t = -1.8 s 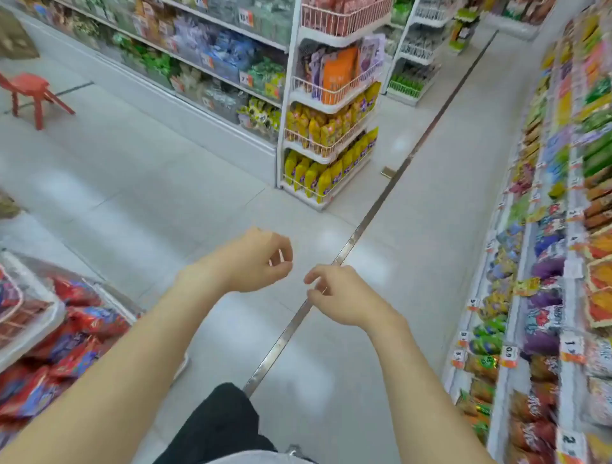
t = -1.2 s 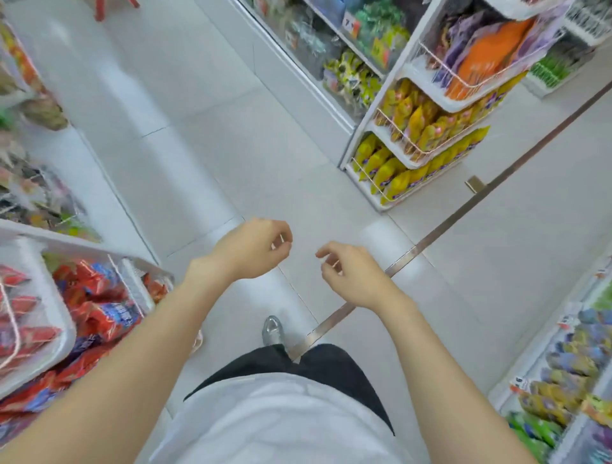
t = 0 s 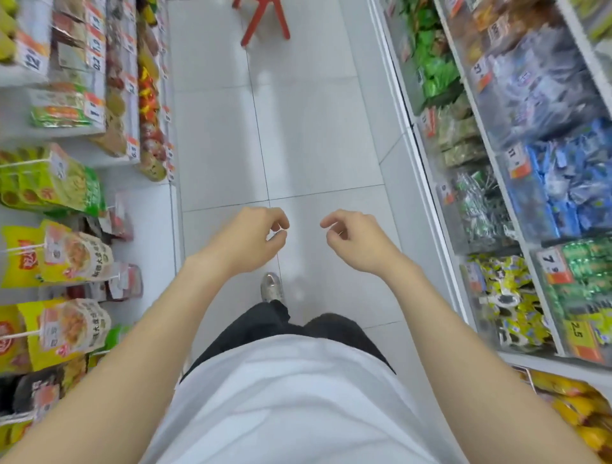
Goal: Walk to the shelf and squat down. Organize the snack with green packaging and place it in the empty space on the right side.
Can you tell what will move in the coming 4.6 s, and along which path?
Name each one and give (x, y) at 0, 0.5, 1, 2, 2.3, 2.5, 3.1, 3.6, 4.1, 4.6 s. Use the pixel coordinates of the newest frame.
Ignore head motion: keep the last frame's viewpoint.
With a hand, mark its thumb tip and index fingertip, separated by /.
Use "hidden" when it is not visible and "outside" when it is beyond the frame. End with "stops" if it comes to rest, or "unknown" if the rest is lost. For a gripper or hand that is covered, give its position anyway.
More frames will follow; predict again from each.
left hand: (283, 231)/(286, 230) (294, 33)/(297, 41) outside outside outside outside outside outside outside outside
right hand: (335, 232)/(324, 227) (336, 44)/(327, 44) outside outside outside outside outside outside outside outside

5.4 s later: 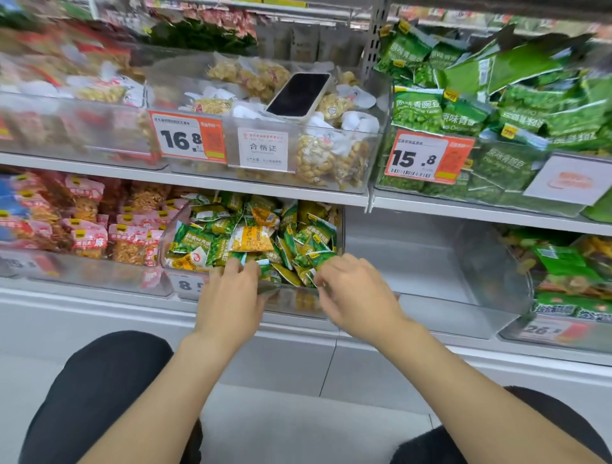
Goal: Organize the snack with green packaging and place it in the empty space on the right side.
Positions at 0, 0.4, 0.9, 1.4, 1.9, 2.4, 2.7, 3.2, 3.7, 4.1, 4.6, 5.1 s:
clear bin of mixed snack packets: (253, 251) (255, 254) (253, 256) (248, 266) stops
clear bin with 15.8 price tag: (430, 273) (430, 273) (430, 273) (430, 273) (429, 273) (432, 280) (436, 282) (439, 287) (430, 282) (432, 288) (437, 284) (437, 284)
left hand: (262, 291)/(255, 273) (246, 286)/(238, 281) (239, 281)/(235, 281) (249, 313)/(263, 295) (329, 323)/(350, 295) (319, 322)/(330, 318) (336, 317)/(344, 320) (348, 306)/(347, 313) (344, 306)/(344, 317) (342, 324)/(346, 302) (325, 304)/(330, 292) (267, 332)/(280, 317)
right hand: (325, 292)/(323, 289) (330, 307)/(319, 295) (320, 299)/(316, 287) (328, 300)/(326, 298) (427, 307)/(396, 290) (437, 325)/(405, 304) (426, 320)/(405, 312) (427, 333)/(396, 313) (435, 336)/(400, 305) (416, 333)/(406, 326) (345, 309)/(355, 266) (346, 309)/(338, 266)

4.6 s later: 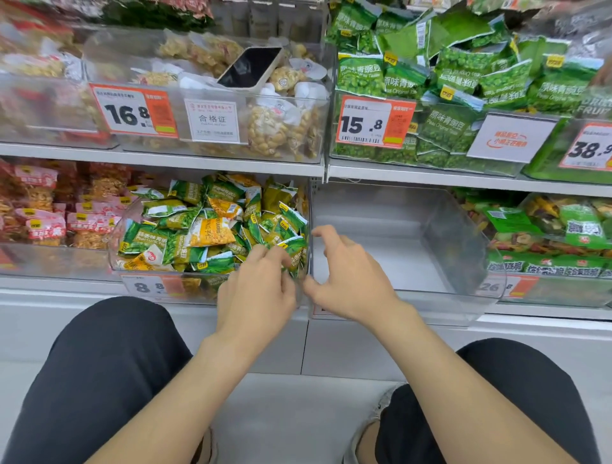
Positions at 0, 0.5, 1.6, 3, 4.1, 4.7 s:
green pea snack packet: hidden hidden (282, 235) (334, 220) (336, 229) (325, 219)
green pea snack packet: hidden hidden (270, 238) (310, 212) (331, 233) (324, 224)
left hand: (284, 271)/(289, 260) (233, 307)/(244, 290) (261, 251)/(267, 225) (307, 201)/(292, 213) (316, 245)/(308, 209) (314, 247)/(308, 211)
right hand: (305, 275)/(313, 234) (309, 278)/(298, 236) (293, 272)/(290, 244) (327, 229)/(335, 215) (334, 235)/(341, 238) (314, 229)/(323, 224)

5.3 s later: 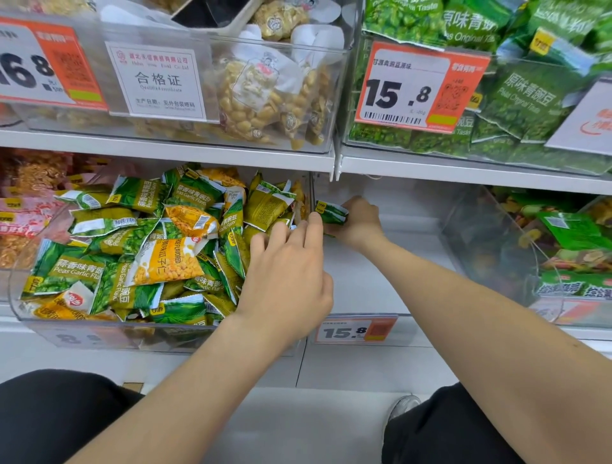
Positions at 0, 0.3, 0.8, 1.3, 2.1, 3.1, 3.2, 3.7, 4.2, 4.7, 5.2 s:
pair of green pea snack packets: hidden hidden hidden hidden (232, 236) (269, 254) (280, 258) (377, 300) (348, 250) (330, 233) (332, 244)
left hand: (318, 268)/(308, 216) (319, 267)/(307, 213) (328, 258)/(315, 211) (252, 241)/(256, 225) (219, 255)/(247, 230) (249, 197)/(276, 214) (270, 190)/(294, 207) (344, 244)/(334, 225) (330, 277)/(316, 216) (329, 277)/(319, 223) (325, 256)/(314, 217)
right hand: (320, 226)/(343, 213) (328, 221)/(335, 208) (338, 217)/(346, 205) (341, 217)/(324, 231) (287, 231)/(250, 205) (294, 236)/(296, 216) (301, 231)/(316, 202) (337, 253)/(334, 224) (338, 246)/(348, 232) (323, 237)/(348, 213) (349, 244)/(360, 216)

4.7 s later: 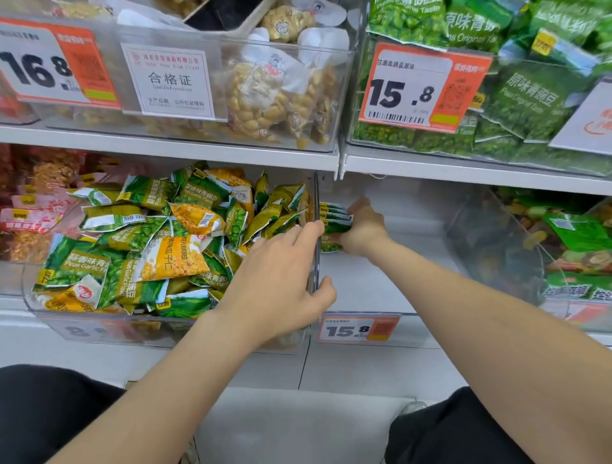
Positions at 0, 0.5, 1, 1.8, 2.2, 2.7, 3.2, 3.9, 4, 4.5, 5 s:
green pea snack packet: hidden hidden (242, 292) (218, 245) (239, 262) (275, 264) (283, 249) (365, 262) (347, 256) (336, 239) (334, 243)
green pea snack packet: hidden hidden (262, 302) (303, 219) (292, 260) (337, 259) (305, 259) (363, 271) (346, 264) (335, 248) (334, 255)
left hand: (332, 274)/(323, 222) (328, 253)/(318, 216) (259, 273)/(261, 276) (241, 212)/(229, 233) (264, 208)/(273, 219) (302, 227)/(289, 215) (278, 220)/(298, 211) (334, 270)/(318, 230) (331, 269)/(317, 232) (328, 274)/(317, 238) (314, 262)/(310, 237)
right hand: (328, 238)/(353, 215) (353, 244)/(364, 217) (296, 267)/(279, 254) (331, 215)/(323, 201) (313, 240)/(309, 215) (328, 234)/(316, 215) (310, 243)/(329, 195) (351, 273)/(355, 251) (341, 270)/(345, 253) (329, 255)/(352, 215) (350, 253)/(359, 228)

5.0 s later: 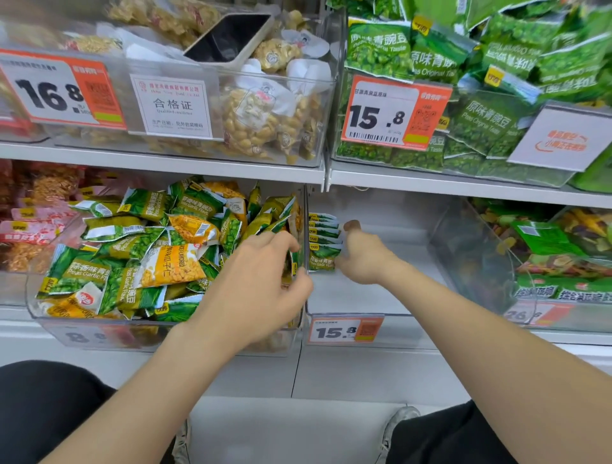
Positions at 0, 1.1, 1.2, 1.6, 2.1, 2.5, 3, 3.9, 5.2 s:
green pea snack packet: hidden (226, 227) (229, 226) (264, 235) (300, 246) (340, 241) (329, 263) (316, 276) (316, 276)
green pea snack packet: hidden (257, 217) (267, 215) (327, 231) (313, 243) (342, 241) (328, 273) (318, 284) (318, 284)
left hand: (303, 267)/(300, 245) (245, 236)/(245, 203) (253, 232)/(252, 200) (263, 232)/(242, 205) (309, 260)/(303, 216) (330, 263)/(312, 216) (319, 276)/(303, 248) (264, 291)/(262, 254) (248, 222)/(235, 233)
right hand: (338, 260)/(347, 237) (270, 219)/(271, 217) (279, 219)/(276, 217) (335, 229)/(328, 223) (314, 250)/(316, 202) (343, 240)/(344, 217) (326, 274)/(328, 246) (335, 250)/(317, 244) (301, 269)/(288, 228)

